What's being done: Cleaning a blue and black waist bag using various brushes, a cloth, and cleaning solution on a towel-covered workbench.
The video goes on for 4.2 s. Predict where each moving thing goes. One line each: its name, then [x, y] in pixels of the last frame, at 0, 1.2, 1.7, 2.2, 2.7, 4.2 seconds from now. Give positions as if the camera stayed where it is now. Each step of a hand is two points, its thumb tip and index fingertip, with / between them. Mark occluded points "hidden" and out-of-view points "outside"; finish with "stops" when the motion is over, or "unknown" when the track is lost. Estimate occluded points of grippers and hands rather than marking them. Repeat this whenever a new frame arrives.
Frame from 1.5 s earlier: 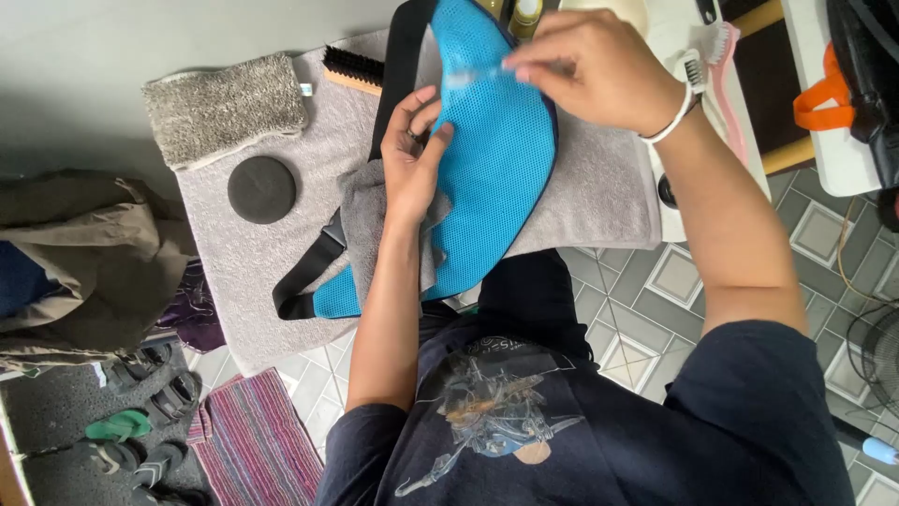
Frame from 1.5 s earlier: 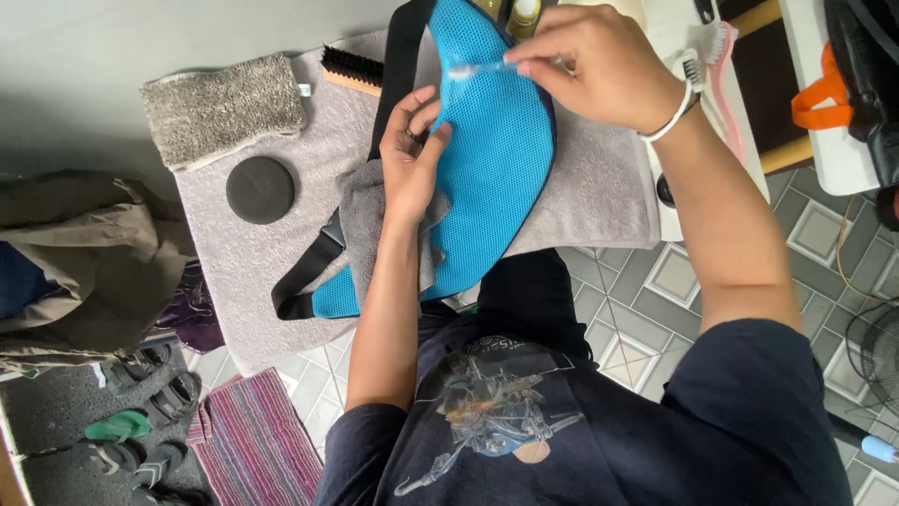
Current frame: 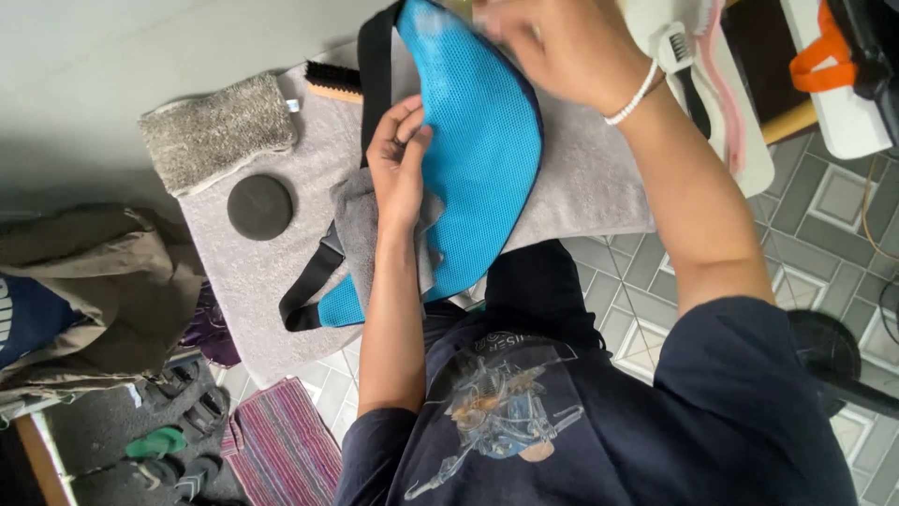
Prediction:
blue and black waist bag: [471, 162] [476, 170] [481, 169] [476, 166] [473, 165] [483, 198]
clear blue toothbrush: hidden [481, 62] [479, 94] [596, 15] [519, 59] [489, 93]
left hand: [426, 123]/[419, 94] [406, 130]/[426, 92] [406, 130]/[426, 92] [407, 132]/[424, 96] [410, 132]/[424, 99] [398, 46]/[440, 43]

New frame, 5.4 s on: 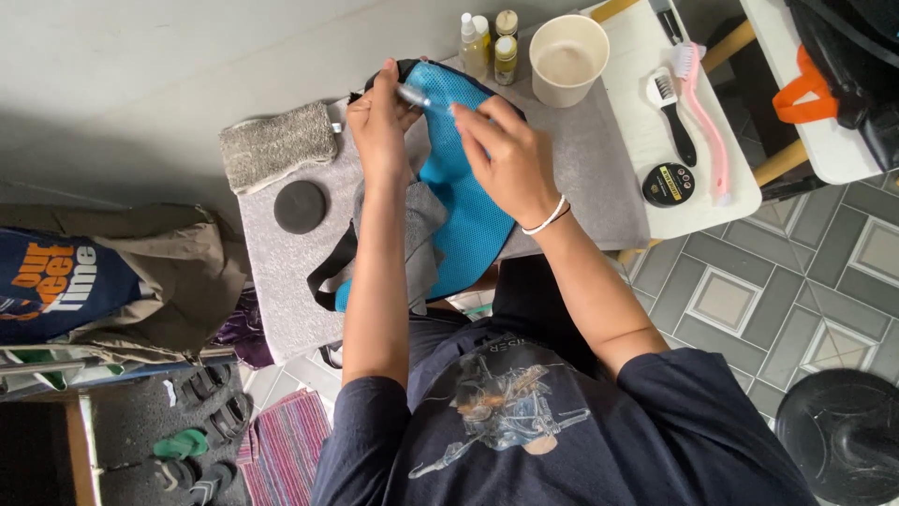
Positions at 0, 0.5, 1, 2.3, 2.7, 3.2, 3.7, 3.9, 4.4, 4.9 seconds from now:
clear blue toothbrush: [442, 108] [448, 97] [570, 88] [450, 116] [458, 115] [460, 121] [471, 128] [474, 132] [466, 134] [441, 103]
left hand: [390, 68]/[388, 113] [385, 72]/[390, 112] [380, 75]/[376, 125] [390, 74]/[391, 124] [386, 76]/[387, 126] [381, 80]/[379, 129] [380, 81]/[377, 130] [380, 81]/[379, 126] [377, 81]/[374, 127] [381, 80]/[393, 115]
right hand: [468, 115]/[457, 103] [465, 120]/[454, 106] [552, 75]/[541, 62] [469, 132]/[460, 114] [473, 131]/[464, 114] [479, 133]/[469, 116] [482, 145]/[471, 130] [484, 146]/[475, 132] [483, 145]/[475, 130] [471, 119]/[454, 106]

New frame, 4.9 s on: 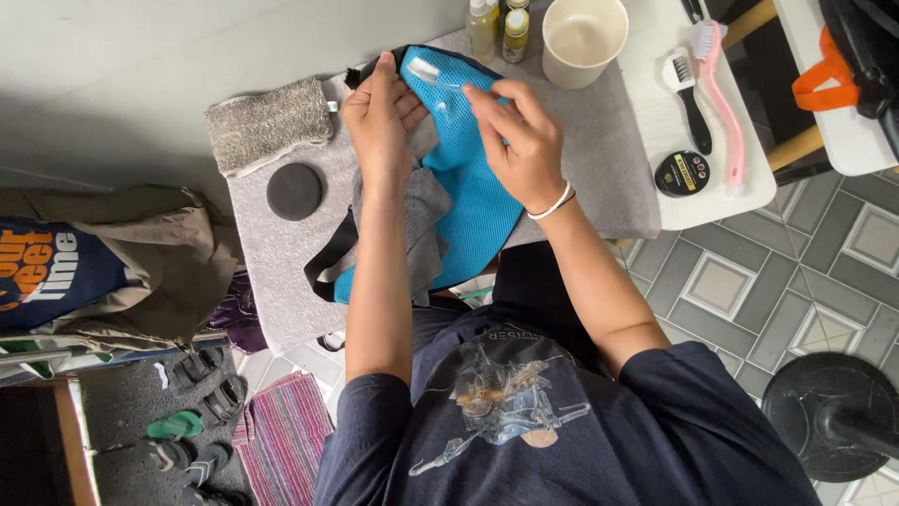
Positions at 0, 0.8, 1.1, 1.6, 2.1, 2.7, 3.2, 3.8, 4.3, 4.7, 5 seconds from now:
clear blue toothbrush: [452, 84] [478, 88] [493, 94] [466, 122] [482, 110] [482, 100] [598, 30] [600, 33] [510, 76] [473, 89] [460, 81]
left hand: [387, 58]/[399, 96] [386, 60]/[383, 112] [385, 60]/[381, 110] [386, 58]/[377, 107] [383, 57]/[386, 101] [384, 61]/[381, 111] [389, 64]/[381, 118] [402, 53]/[396, 107] [405, 58]/[396, 108] [394, 58]/[385, 109] [394, 55]/[392, 105]
right hand: [484, 103]/[467, 89] [493, 115]/[484, 92] [498, 122]/[488, 107] [478, 136]/[470, 119] [495, 131]/[486, 112] [492, 122]/[483, 103] [619, 34]/[601, 30] [631, 37]/[622, 41] [526, 96]/[518, 72] [489, 113]/[477, 89] [478, 109]/[465, 85]

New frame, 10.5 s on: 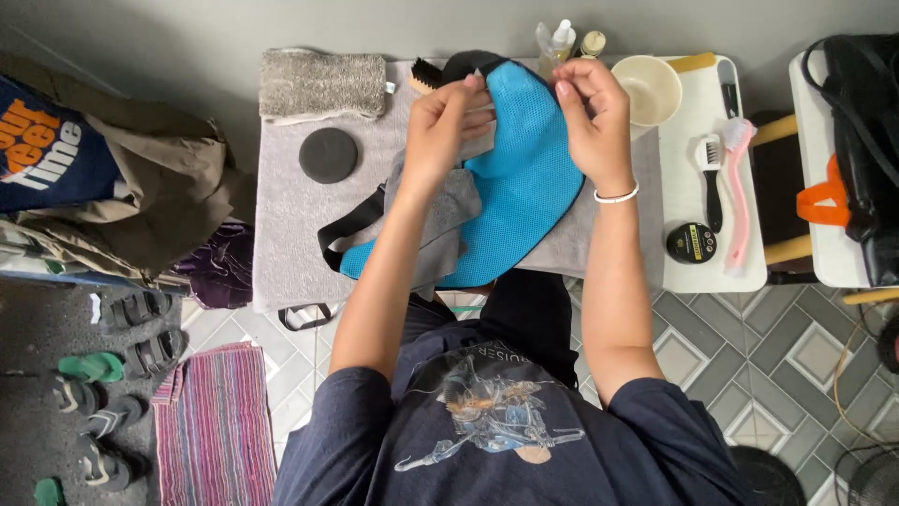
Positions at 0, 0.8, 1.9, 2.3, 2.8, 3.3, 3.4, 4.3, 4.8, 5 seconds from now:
blue and black waist bag: [513, 183] [518, 192] [484, 221] [485, 226] [499, 207] [508, 213] [508, 214] [510, 194] [503, 199] [508, 191]
clear blue toothbrush: [553, 63] [551, 60] [540, 73] [543, 75] [547, 81] [541, 86] [537, 84] [576, 103] hidden hidden
dark grey cleaning cloth: [442, 218] [473, 119] [496, 126] [496, 129] [470, 119] [517, 122] [518, 126] [418, 241] [388, 262] [400, 258]
left hand: [471, 82]/[482, 94] [478, 148]/[479, 110] [506, 106]/[501, 101] [494, 99]/[468, 137] [430, 85]/[446, 80] [520, 149]/[511, 107] [519, 158]/[510, 115] [417, 209]/[404, 210] [381, 252]/[378, 221] [398, 241]/[407, 212]
right hand: [562, 80]/[557, 72] [553, 78]/[551, 76] [545, 95]/[541, 90] [544, 97]/[544, 93] [551, 98]/[549, 92] [551, 100]/[544, 91] [549, 103]/[542, 93] [565, 95]/[558, 92] [565, 86]/[565, 83] unknown

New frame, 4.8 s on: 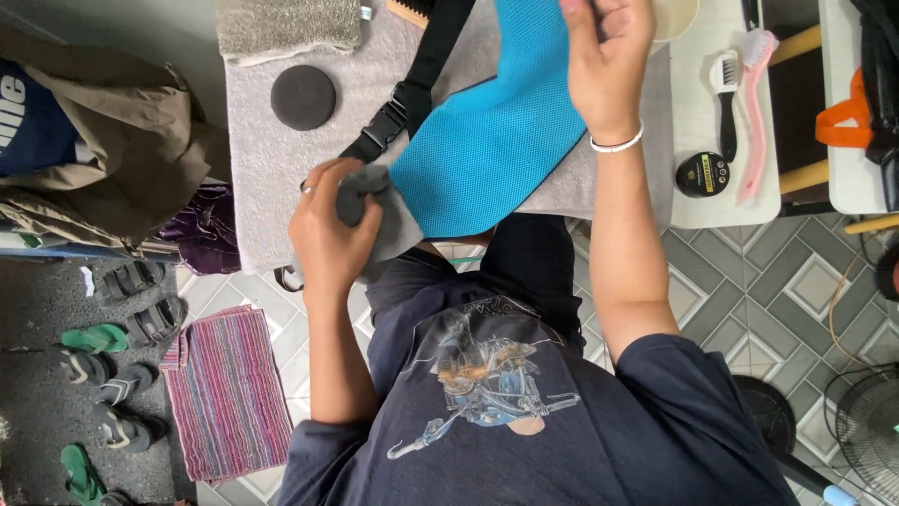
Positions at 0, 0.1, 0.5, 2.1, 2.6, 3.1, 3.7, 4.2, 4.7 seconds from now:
blue and black waist bag: [499, 134] [503, 124] [528, 97] [486, 134] stops
clear blue toothbrush: hidden hidden hidden hidden [546, 46] [687, 24] outside hidden hidden
dark grey cleaning cloth: [377, 214] [389, 209] [473, 160] [413, 284] [310, 299] [295, 216] [284, 204] [415, 166] [439, 174]
left hand: [367, 202]/[361, 168] [384, 188]/[392, 156] [534, 56]/[448, 78] [423, 231]/[412, 215] [316, 244]/[314, 241] [261, 179]/[253, 202] [236, 170]/[242, 161] [412, 138]/[418, 132] [457, 178]/[433, 191]

